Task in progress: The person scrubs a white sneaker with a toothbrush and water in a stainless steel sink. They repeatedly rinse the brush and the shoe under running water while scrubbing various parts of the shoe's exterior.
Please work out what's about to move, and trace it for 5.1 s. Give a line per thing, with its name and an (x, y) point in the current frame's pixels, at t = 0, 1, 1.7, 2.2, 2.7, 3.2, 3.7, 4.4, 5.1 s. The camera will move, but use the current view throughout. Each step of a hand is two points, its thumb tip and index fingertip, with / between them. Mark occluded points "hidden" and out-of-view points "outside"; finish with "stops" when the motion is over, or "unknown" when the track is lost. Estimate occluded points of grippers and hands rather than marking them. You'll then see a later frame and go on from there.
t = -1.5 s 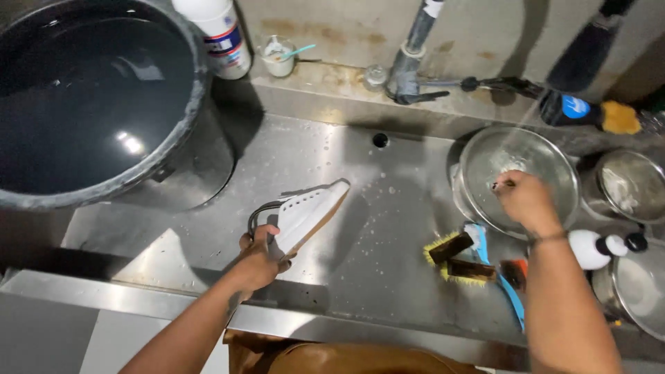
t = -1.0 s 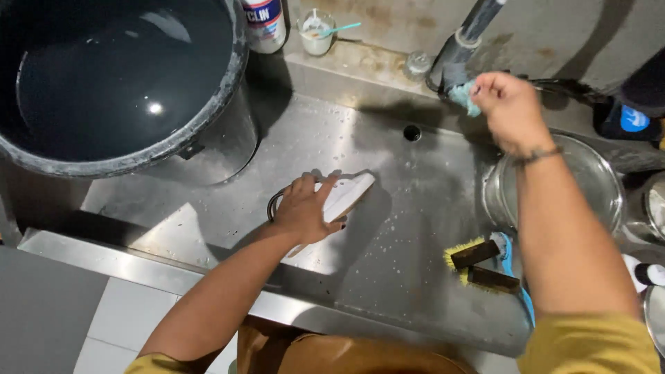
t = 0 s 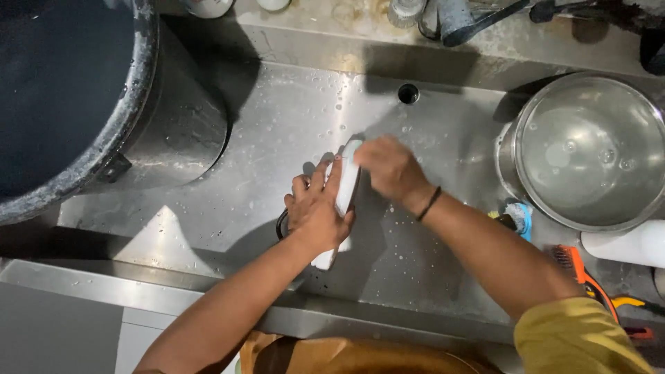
white sneaker: (332, 205) (333, 201) (333, 202) (333, 200) (335, 199) (337, 201) (340, 197) (316, 207) (307, 214)
small light-blue scrubbing pad: (353, 156) hidden (353, 156) hidden hidden hidden hidden (391, 153) hidden
left hand: (351, 212)/(337, 160) (349, 211)/(335, 159) (350, 209)/(335, 157) (349, 209)/(335, 158) (354, 212)/(323, 163) (367, 212)/(327, 165) (367, 214)/(332, 169) (334, 219)/(318, 167) (347, 198)/(320, 178)
right hand: (365, 158)/(354, 170) (360, 180)/(348, 188) (359, 163)/(352, 169) (353, 184)/(347, 186) (363, 167)/(351, 172) (365, 167)/(348, 166) (359, 180)/(348, 180) (392, 146)/(385, 146) (339, 159)/(336, 171)

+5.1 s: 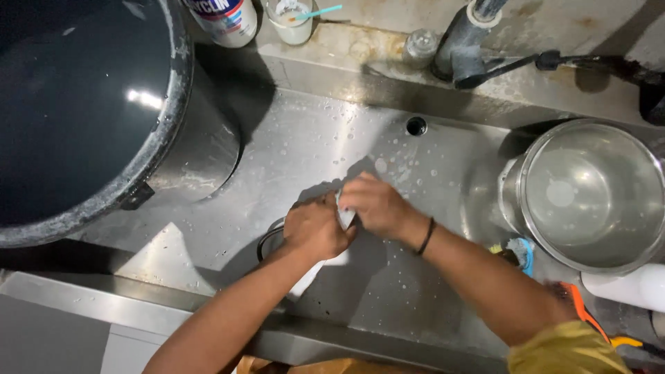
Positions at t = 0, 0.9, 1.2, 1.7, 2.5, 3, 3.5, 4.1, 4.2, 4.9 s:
white sneaker: (317, 241) (324, 240) (323, 239) (325, 240) (326, 233) (325, 235) (325, 232) (325, 237) (325, 243) (343, 245)
left hand: (358, 228)/(331, 205) (360, 227)/(332, 203) (362, 227)/(333, 205) (362, 220)/(332, 204) (361, 217)/(331, 199) (364, 217)/(333, 205) (362, 216)/(330, 204) (362, 218)/(332, 203) (362, 219)/(333, 204) (374, 206)/(357, 179)
right hand: (352, 188)/(348, 200) (358, 181)/(352, 193) (354, 193)/(344, 203) (372, 186)/(359, 196) (371, 179)/(359, 185) (364, 167)/(362, 183) (371, 177)/(361, 183) (363, 181)/(355, 188) (367, 179)/(361, 185) (569, 188)/(564, 181)

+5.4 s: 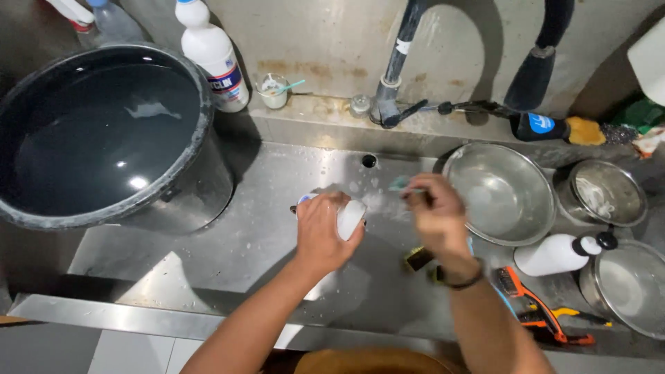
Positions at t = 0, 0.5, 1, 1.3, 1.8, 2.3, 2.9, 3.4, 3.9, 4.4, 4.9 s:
white sneaker: (330, 231) (334, 225) (338, 219) (340, 214) (335, 210) (333, 210) (316, 239) (339, 229) (346, 226) (349, 220) (351, 217)
small light-blue scrubbing pad: (400, 186) (348, 225) (359, 201) (365, 191) (355, 196) (349, 203) (342, 240) (373, 223) stops
left hand: (361, 223)/(347, 202) (368, 222)/(364, 193) (367, 231)/(363, 198) (369, 217)/(364, 194) (363, 209)/(357, 188) (363, 207)/(358, 187) (347, 257)/(341, 225) (368, 252)/(368, 221) (379, 245)/(374, 219) (378, 236)/(376, 208) (378, 230)/(377, 206)
right hand: (414, 187)/(410, 187) (353, 221)/(349, 223) (367, 204)/(358, 205) (372, 194)/(360, 201) (368, 194)/(353, 203) (362, 205)/(349, 205) (345, 250)/(342, 247) (383, 226)/(374, 237) (385, 229)/(373, 236) (390, 226)/(377, 232) (384, 230)/(372, 234)

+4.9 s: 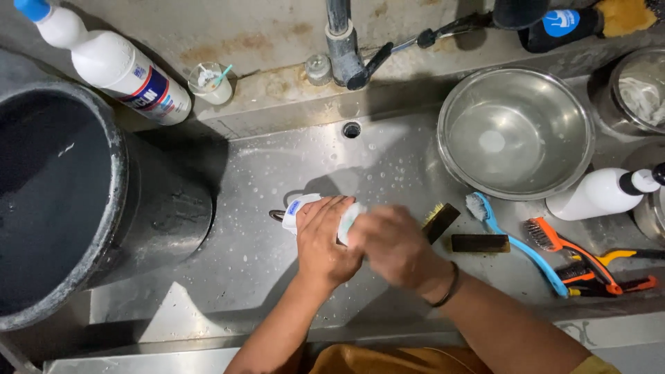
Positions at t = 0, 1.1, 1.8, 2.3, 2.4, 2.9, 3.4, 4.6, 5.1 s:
white sneaker: (325, 221) (322, 231) (319, 236) (317, 237) (315, 240) (317, 239) (319, 232) (315, 219) (314, 220)
small light-blue scrubbing pad: (350, 222) (357, 212) (343, 241) (337, 237) (332, 241) (338, 235) (332, 232) (325, 231) (326, 231)
left hand: (361, 227)/(352, 200) (357, 238)/(344, 213) (359, 244)/(343, 224) (345, 255)/(329, 232) (342, 262)/(330, 233) (347, 266)/(328, 241) (343, 257)/(322, 236) (340, 252)/(320, 222) (337, 248)/(311, 220)
right hand: (364, 232)/(351, 240) (371, 219)/(356, 233) (358, 232)/(346, 244) (346, 244)/(341, 245) (348, 251)/(335, 258) (358, 243)/(342, 248) (347, 235)/(335, 243) (345, 230)/(335, 245) (345, 227)/(334, 241)

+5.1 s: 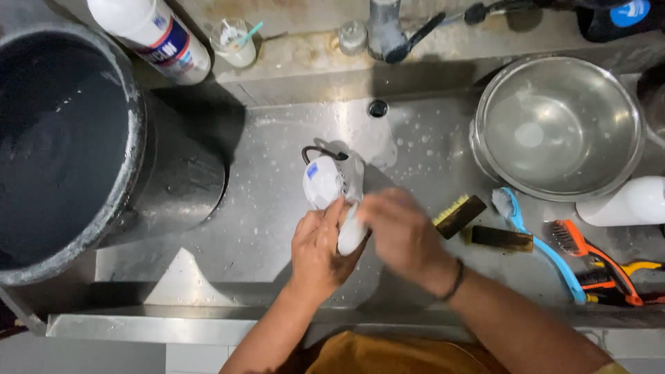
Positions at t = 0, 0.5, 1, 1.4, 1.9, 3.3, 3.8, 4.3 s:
white sneaker: (340, 202) (347, 211) (346, 215) (342, 213) (345, 210) (341, 188) (340, 184) (340, 183)
left hand: (359, 232)/(340, 201) (363, 232)/(333, 206) (365, 238)/(325, 208) (354, 237)/(314, 212) (352, 246)/(305, 216) (340, 244)/(323, 191) (342, 237)/(319, 189) (339, 239)/(318, 190)
right hand: (375, 211)/(362, 225) (379, 218)/(365, 226) (380, 223)/(366, 231) (369, 228)/(355, 240) (364, 217)/(355, 228) (353, 197)/(352, 202) (347, 201)/(345, 210) (346, 199)/(340, 207)

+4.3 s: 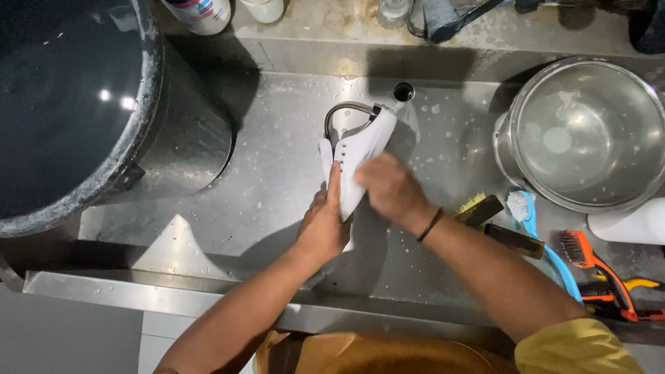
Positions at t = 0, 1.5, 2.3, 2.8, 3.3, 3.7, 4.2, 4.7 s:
white sneaker: (354, 163) (344, 152) (347, 148) (345, 153) (338, 168) (339, 163) (339, 158) (338, 158)
left hand: (346, 221)/(331, 168) (339, 203)/(318, 157) (342, 202)/(318, 156) (338, 209)/(316, 157) (331, 214)/(310, 167) (338, 199)/(325, 149) (341, 196)/(330, 145) (341, 196)/(330, 141)
right hand: (359, 181)/(351, 189) (352, 179)/(342, 184) (359, 174)/(348, 172) (356, 160)/(345, 162) (373, 131)/(368, 133) (361, 155)/(357, 158) (362, 149)/(353, 159) (362, 145)/(354, 151)

